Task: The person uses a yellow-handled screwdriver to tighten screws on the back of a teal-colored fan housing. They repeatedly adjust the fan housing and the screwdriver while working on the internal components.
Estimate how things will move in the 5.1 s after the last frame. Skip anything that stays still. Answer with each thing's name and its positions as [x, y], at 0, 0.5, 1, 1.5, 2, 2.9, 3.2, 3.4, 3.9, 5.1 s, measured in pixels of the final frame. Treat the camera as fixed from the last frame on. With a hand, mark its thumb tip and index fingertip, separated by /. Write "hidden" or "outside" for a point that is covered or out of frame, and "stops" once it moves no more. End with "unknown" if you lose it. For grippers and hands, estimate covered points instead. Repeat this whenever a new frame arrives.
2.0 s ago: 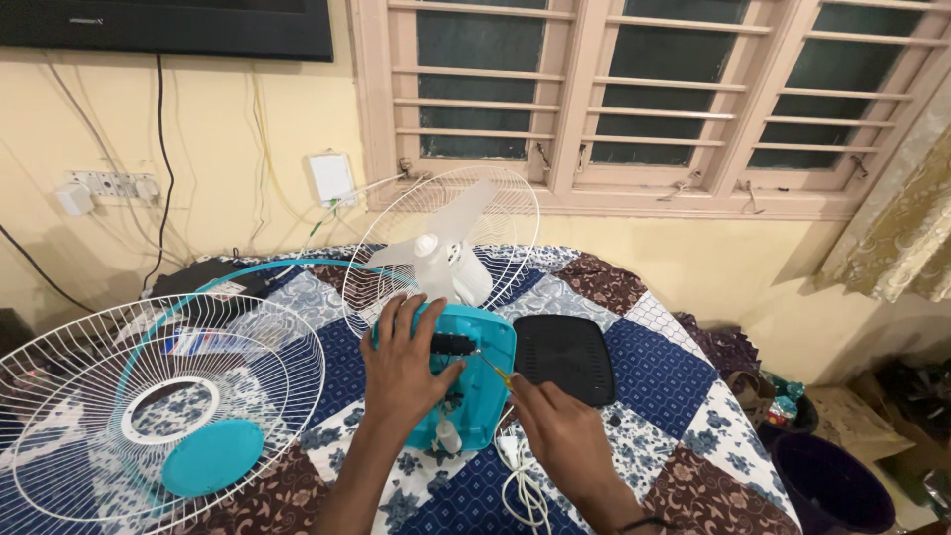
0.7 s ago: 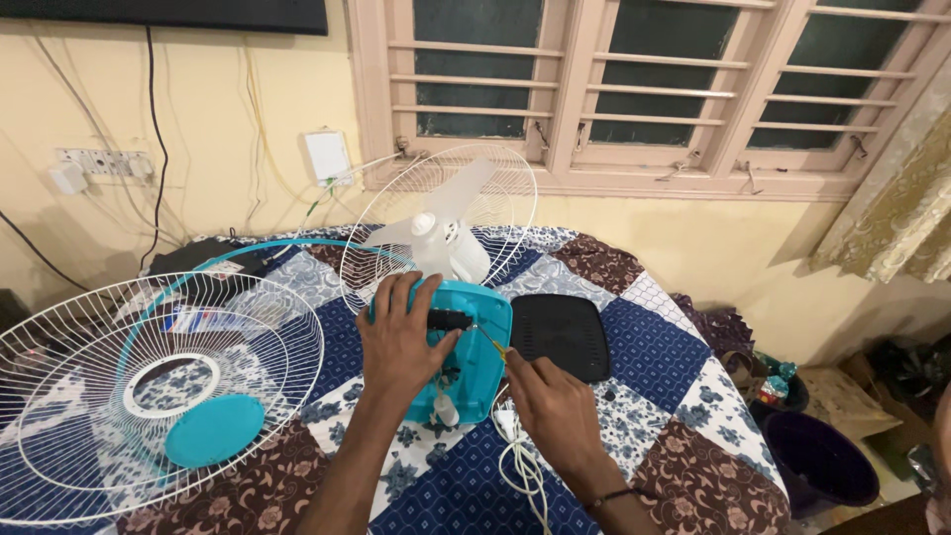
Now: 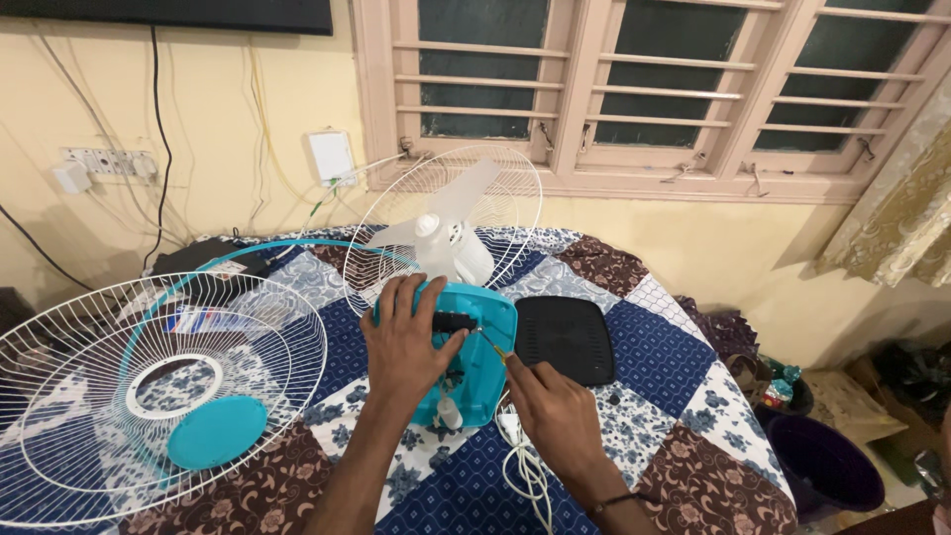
yellow-handled screwdriver: [502, 354] [501, 354] [507, 362] [523, 362] [512, 361] [517, 363] [513, 357] [511, 358] [503, 352] [508, 369]
right hand: [509, 384]/[509, 355] [505, 376]/[507, 352] [507, 366]/[512, 365] [536, 367]/[525, 364] [516, 377]/[515, 355] [525, 380]/[528, 358] [520, 382]/[520, 355] [517, 381]/[517, 356] [504, 374]/[509, 356] [518, 379]/[511, 376]

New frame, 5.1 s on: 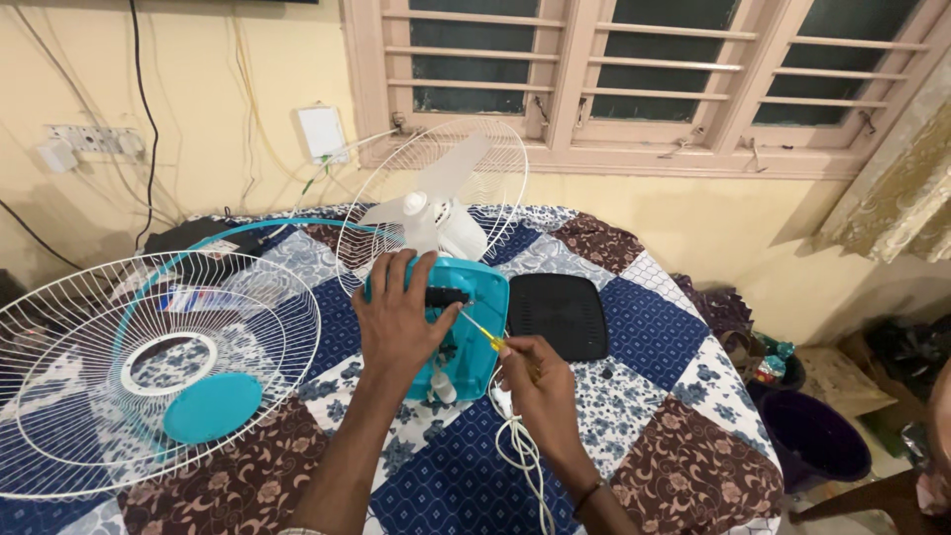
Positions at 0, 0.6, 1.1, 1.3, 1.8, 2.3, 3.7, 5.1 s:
right hand: [506, 352]/[500, 349] [500, 358]/[503, 333] [500, 350]/[502, 325] [491, 348]/[494, 328] [497, 339]/[501, 336] [524, 353]/[504, 357] [497, 344]/[502, 323] [506, 354]/[510, 324]

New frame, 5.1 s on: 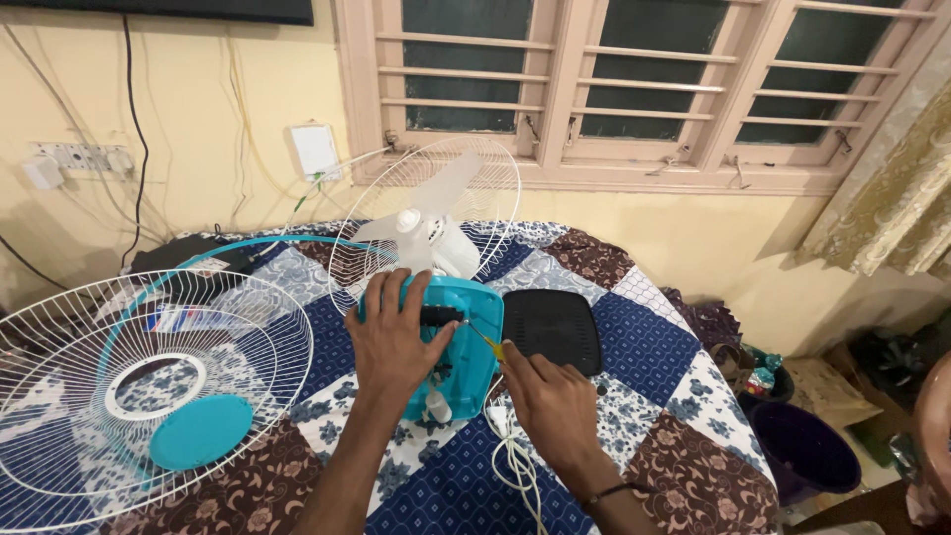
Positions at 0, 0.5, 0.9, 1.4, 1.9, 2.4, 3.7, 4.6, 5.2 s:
yellow-handled screwdriver: [496, 351] [495, 350] [494, 348] [485, 347] [488, 379] [494, 355] [495, 350] [489, 350] [482, 343]
right hand: [503, 371]/[506, 341] [501, 370]/[505, 343] [499, 366]/[503, 342] [486, 356]/[492, 350] [498, 386]/[489, 396] [499, 372]/[501, 344] [500, 353]/[496, 350] [494, 369]/[498, 343] [484, 361]/[489, 339]

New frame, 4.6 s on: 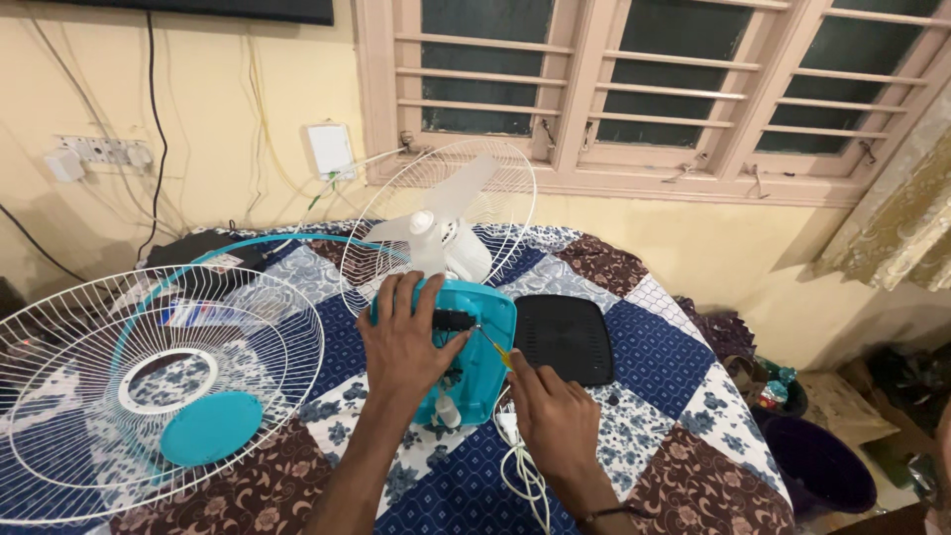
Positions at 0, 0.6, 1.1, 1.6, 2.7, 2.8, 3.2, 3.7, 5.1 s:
right hand: [510, 377]/[514, 351] [501, 369]/[506, 347] [507, 365]/[511, 361] [521, 372]/[506, 378] [513, 373]/[515, 349] [513, 369]/[515, 349] [498, 362]/[505, 354] [504, 365]/[509, 360] [514, 374]/[512, 350]

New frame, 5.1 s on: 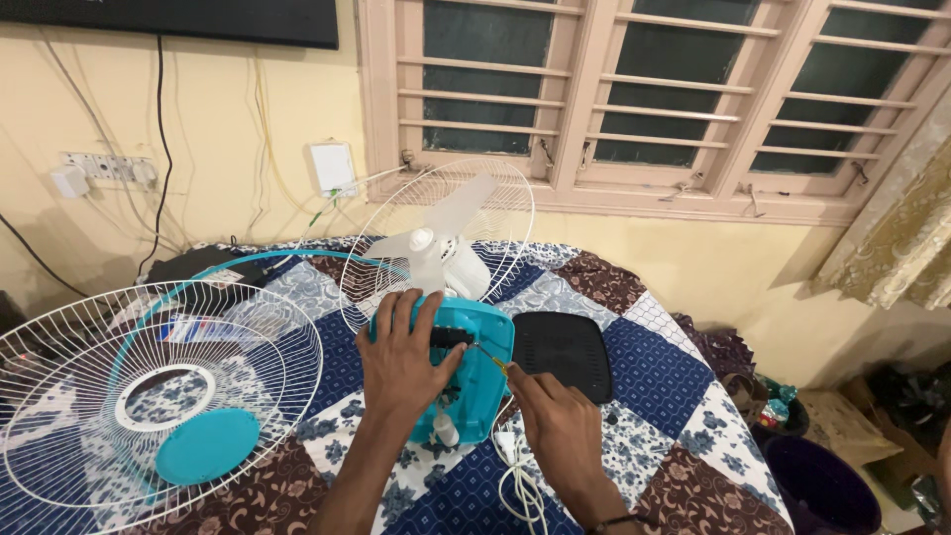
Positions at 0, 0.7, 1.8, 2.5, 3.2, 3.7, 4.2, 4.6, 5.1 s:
yellow-handled screwdriver: [504, 367] [500, 360] [504, 382] [506, 370] [495, 354] [492, 358] [518, 375] [519, 381] [503, 364]
right hand: [513, 391]/[512, 367] [509, 379]/[507, 359] [508, 385]/[508, 378] [513, 388]/[514, 363] [514, 375]/[508, 356] [490, 367]/[509, 381] [534, 375]/[518, 391] [523, 393]/[529, 370] [517, 392]/[512, 363]

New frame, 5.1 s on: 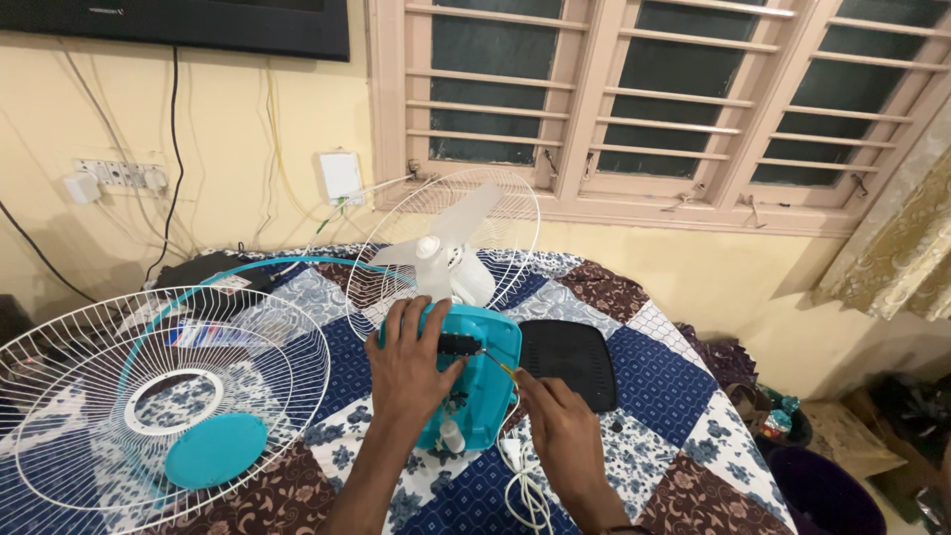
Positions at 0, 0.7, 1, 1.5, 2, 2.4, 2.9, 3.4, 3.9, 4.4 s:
right hand: [524, 399]/[519, 370] [526, 393]/[508, 357] [509, 375]/[510, 365] [521, 388]/[513, 390] [533, 396]/[535, 372] [522, 395]/[521, 366] [520, 392]/[522, 366] [523, 390]/[525, 367] [515, 377]/[519, 383] [518, 390]/[501, 407]

